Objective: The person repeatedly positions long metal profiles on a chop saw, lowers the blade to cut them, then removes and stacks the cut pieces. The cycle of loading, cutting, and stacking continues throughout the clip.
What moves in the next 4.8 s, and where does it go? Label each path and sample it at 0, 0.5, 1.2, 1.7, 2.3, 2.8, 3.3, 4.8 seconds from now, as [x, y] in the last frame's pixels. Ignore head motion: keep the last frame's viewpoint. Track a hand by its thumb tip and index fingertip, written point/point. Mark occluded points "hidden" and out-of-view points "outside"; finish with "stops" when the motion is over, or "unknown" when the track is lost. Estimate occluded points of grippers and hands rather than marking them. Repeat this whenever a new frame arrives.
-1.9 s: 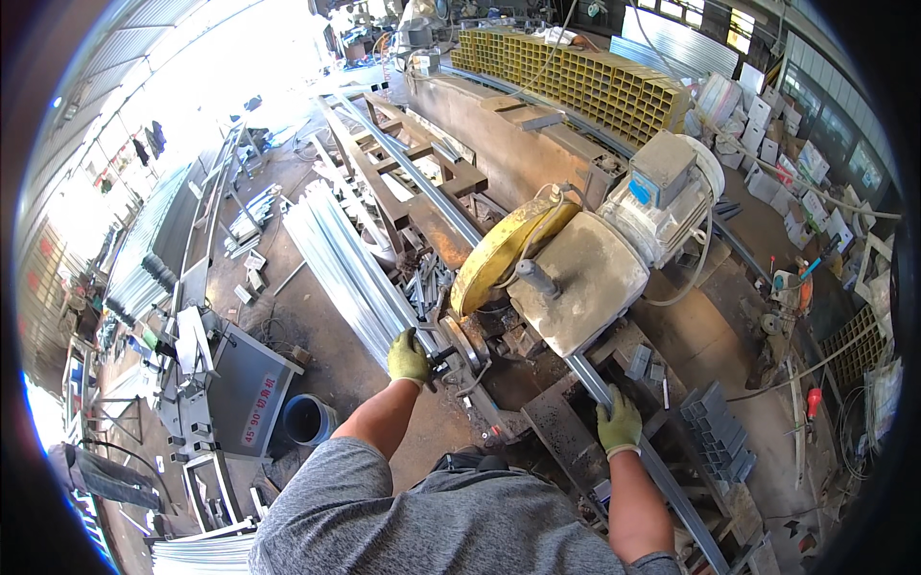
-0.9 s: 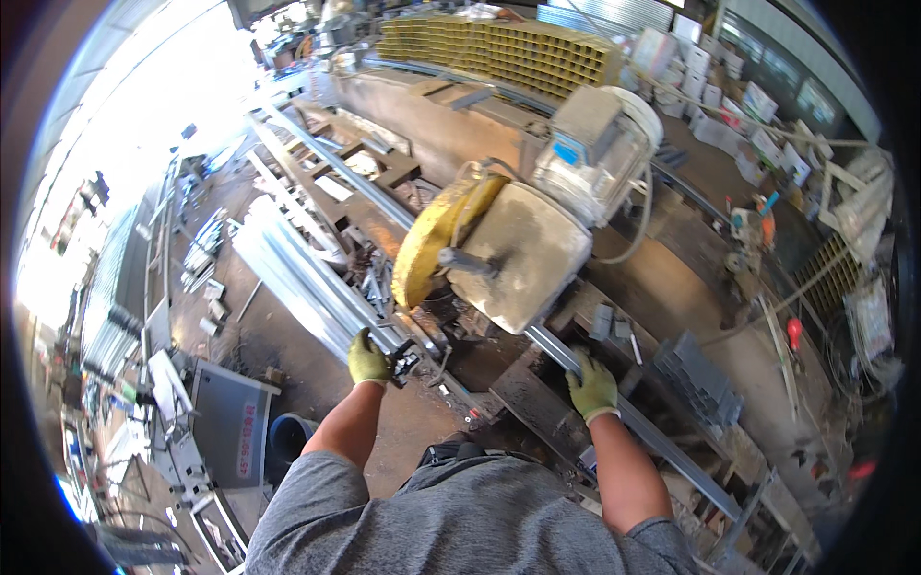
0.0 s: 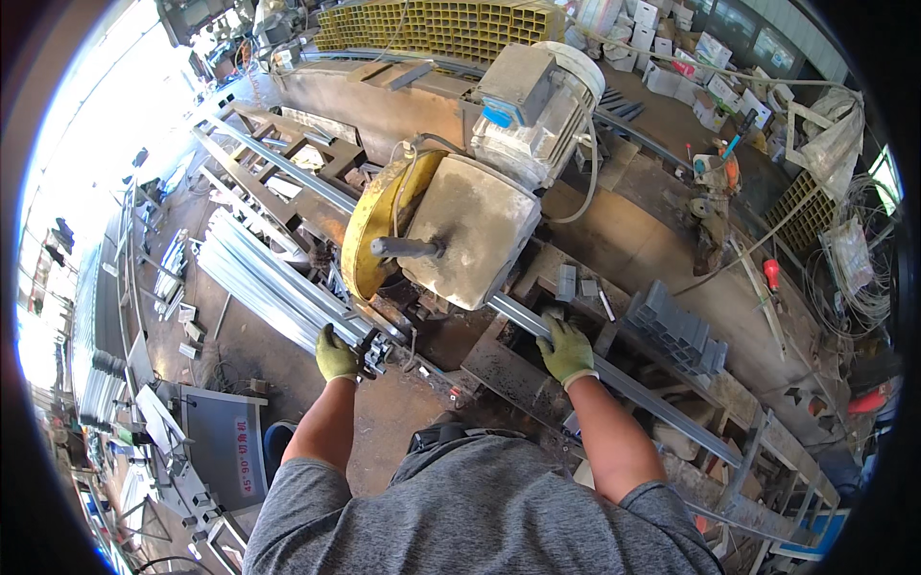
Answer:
cut square steel tube: [619, 381] [618, 380] [618, 378] [619, 377] [614, 378] [597, 369] [590, 364] [667, 541]
left hand: [333, 333]/[329, 324] [332, 333]/[329, 324] [332, 332]/[328, 323] [333, 333]/[329, 324] [335, 335]/[330, 326] [344, 345]/[339, 330] [325, 322]/[325, 313] [602, 432]/[639, 415]
right hand: [539, 339]/[547, 313] [540, 339]/[547, 314] [541, 339]/[548, 312] [542, 338]/[550, 311] [539, 341]/[549, 314] [541, 342]/[547, 315] [541, 349]/[550, 320] [634, 505]/[661, 480]

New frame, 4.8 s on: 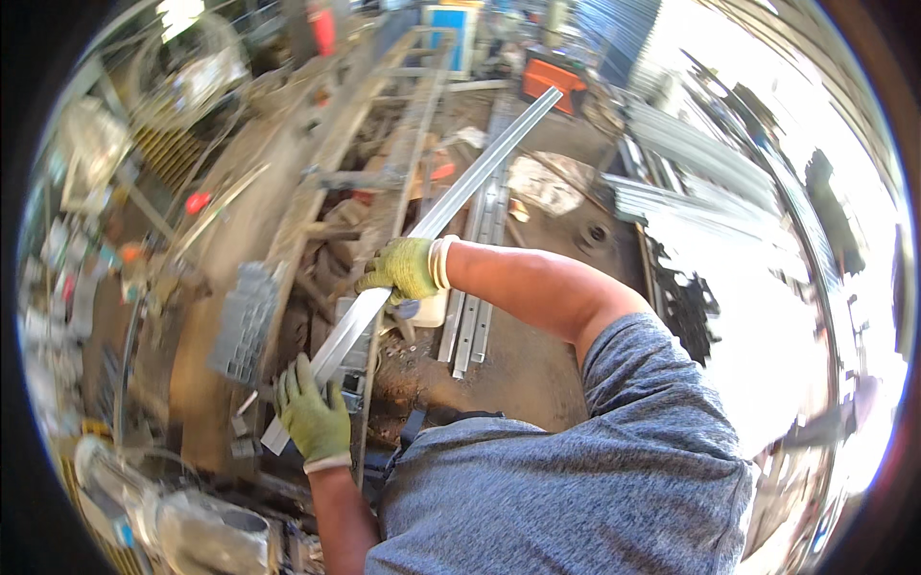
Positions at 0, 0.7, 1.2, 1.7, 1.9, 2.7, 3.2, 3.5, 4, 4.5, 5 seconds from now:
long steel tube stock: outside outside outside outside outside outside outside outside outside [296, 534] [290, 526]
cut square steel tube: [417, 244] [683, 371] [759, 350] hidden hidden hidden hidden hidden hidden hidden hidden
left hand: [332, 383]/[300, 357] [510, 408]/[517, 367] [705, 363]/[713, 335] [511, 491]/[502, 478] outside outside outside outside outside [289, 458]/[288, 462] [309, 455]/[282, 450]
right hand: [395, 301]/[362, 288] [646, 392]/[638, 365] [712, 371]/[727, 345] [717, 343]/[723, 325] [630, 338]/[624, 321] [500, 463]/[490, 456] [460, 482]/[450, 476] [504, 476]/[499, 465] [481, 448]/[476, 439] [484, 365]/[481, 359] [510, 384]/[509, 380]

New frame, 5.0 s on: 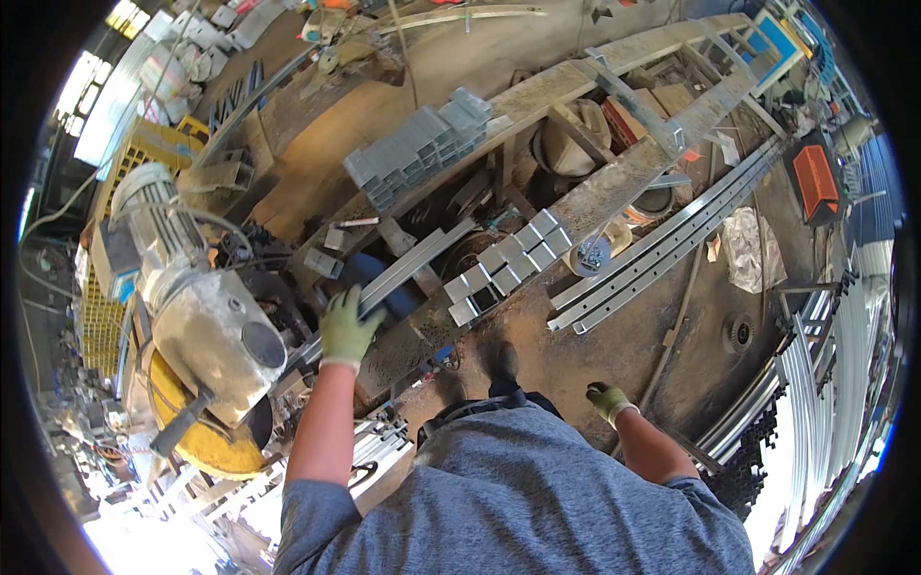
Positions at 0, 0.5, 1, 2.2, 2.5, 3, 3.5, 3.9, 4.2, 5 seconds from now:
long steel tube stock: [305, 351] [328, 335] [307, 353] [317, 345] [316, 346] [299, 368] [301, 356] [308, 354] [311, 353] [315, 347]
black vise handwheel: [356, 478] [356, 478] [356, 478] [356, 478] [356, 478] [356, 478] [385, 455] [366, 472] stops
left hand: [380, 311]/[357, 286] [448, 253]/[436, 233] [453, 248]/[443, 214] [384, 302]/[360, 278] [396, 317]/[358, 297] [371, 467]/[359, 457] [337, 468]/[350, 451] [337, 475]/[324, 473] [337, 464]/[350, 465] [340, 462]/[350, 469]
right hand: [587, 394]/[588, 387] [588, 364]/[588, 358] [578, 377]/[579, 372] [595, 339]/[595, 333] [625, 279]/[625, 260] [356, 327]/[334, 308] [372, 308]/[345, 285] [377, 306]/[351, 284] [381, 306]/[352, 283] [389, 308]/[358, 279]

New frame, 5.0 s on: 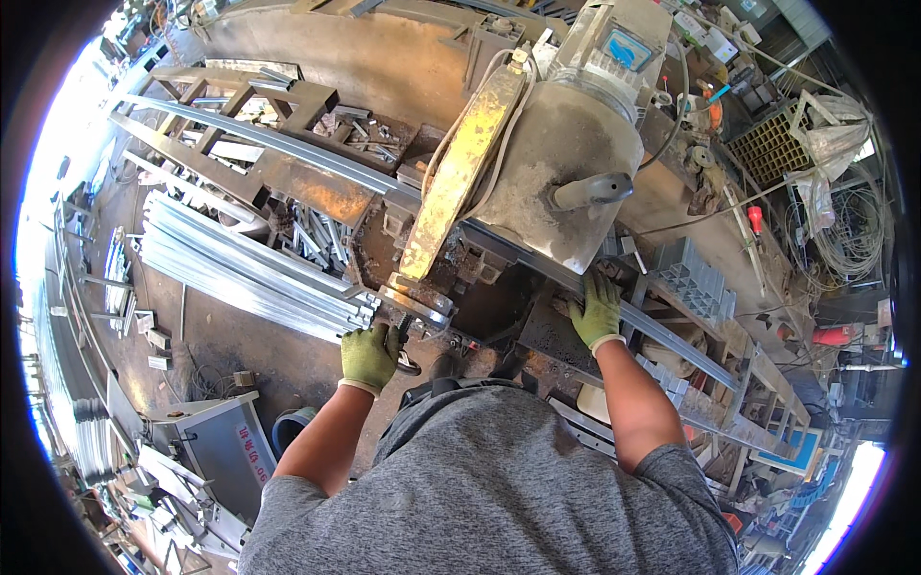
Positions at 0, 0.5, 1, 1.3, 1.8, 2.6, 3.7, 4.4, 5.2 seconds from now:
long steel tube stock: [475, 234] [528, 260] [530, 256] [532, 257] [472, 232] [477, 233] [475, 232] [527, 259] [491, 247]
black vise handwheel: [394, 355] [389, 352] [372, 330] [374, 336] [389, 345] stops
left hand: [394, 329]/[387, 341] [386, 332]/[373, 335] [356, 303]/[354, 303] [349, 303]/[337, 297] [370, 317]/[364, 314] stops

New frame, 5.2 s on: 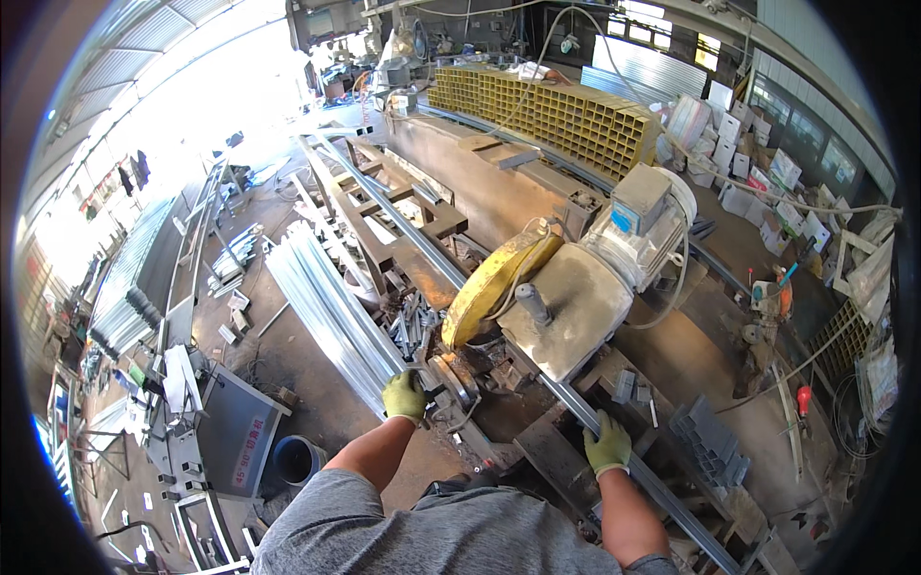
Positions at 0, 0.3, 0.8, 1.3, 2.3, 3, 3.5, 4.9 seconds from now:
long steel tube stock: [530, 368] [535, 372] [564, 390] [565, 389] [569, 391] [564, 391] [564, 392] [573, 391]

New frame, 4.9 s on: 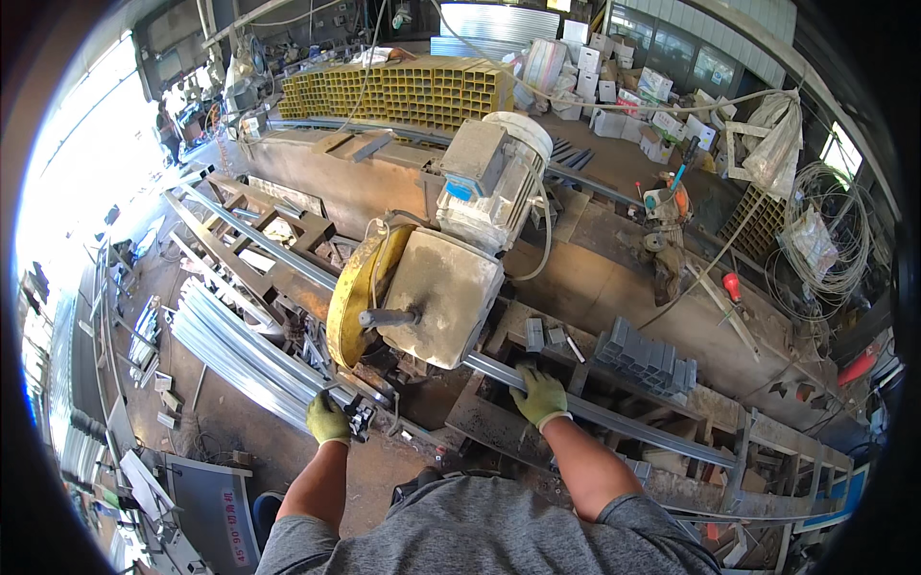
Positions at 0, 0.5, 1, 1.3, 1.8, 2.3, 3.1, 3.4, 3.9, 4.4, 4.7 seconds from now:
long steel tube stock: [478, 361] [472, 362] [473, 362] [474, 361] [471, 361] [270, 243] [270, 243] [270, 243] [270, 243] hidden hidden
cut square steel tube: hidden hidden hidden hidden hidden [576, 410] [580, 411] [590, 415] [630, 423] [680, 509] outside
left hand: [329, 397]/[326, 393] [331, 396]/[328, 392] [333, 395]/[330, 392] [332, 396]/[330, 392] [332, 397]/[329, 392] [333, 398]/[329, 393] [335, 394]/[330, 382] [487, 388]/[496, 360] [508, 385]/[510, 356] [574, 447]/[603, 422] [532, 504]/[569, 495]
right hand: [513, 389]/[520, 366] [514, 389]/[521, 364] [516, 387]/[523, 363] [516, 387]/[522, 362] [515, 388]/[522, 363] [513, 390]/[520, 366] [513, 397]/[520, 369] [517, 402]/[526, 378] [539, 409]/[547, 385] [633, 496]/[648, 472] outside

